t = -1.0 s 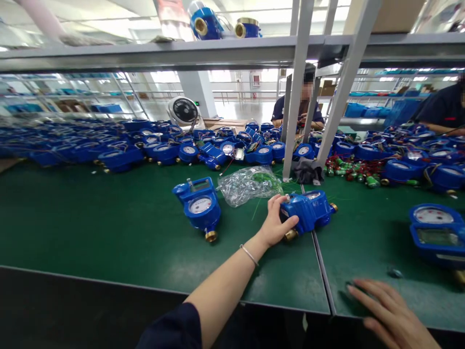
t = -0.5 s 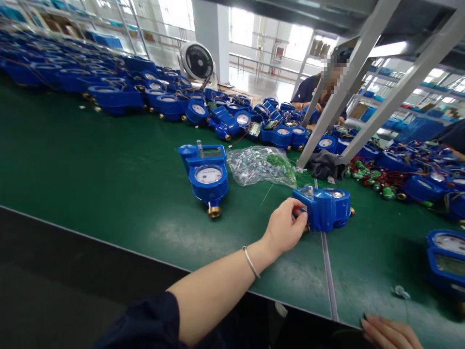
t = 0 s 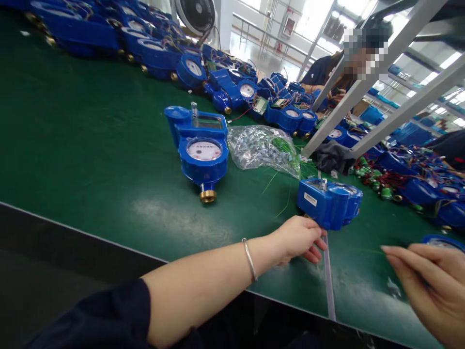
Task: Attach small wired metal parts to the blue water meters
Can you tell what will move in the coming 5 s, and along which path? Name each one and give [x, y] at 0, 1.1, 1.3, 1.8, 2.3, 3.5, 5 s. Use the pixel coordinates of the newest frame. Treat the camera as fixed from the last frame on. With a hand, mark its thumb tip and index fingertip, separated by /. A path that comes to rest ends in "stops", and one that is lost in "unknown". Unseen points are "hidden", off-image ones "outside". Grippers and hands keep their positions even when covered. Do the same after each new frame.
small silvery meter seal: [394, 288] hidden hidden hidden hidden [339, 248] [336, 253]
thin green seal wire: [365, 251] [329, 223] [328, 223] [323, 225] [321, 231] [356, 249] [344, 252]
left hand: [321, 235]/[329, 240] [317, 236]/[326, 240] [317, 237]/[326, 240] [318, 237]/[327, 241] [324, 239]/[321, 251] [355, 254]/[346, 257] [344, 260]/[336, 263]
right hand: [392, 268]/[389, 251] [362, 226]/[341, 217] [364, 225]/[342, 218] [354, 225]/[334, 218] [343, 233]/[323, 225] [374, 262]/[370, 247] [357, 266]/[361, 247]

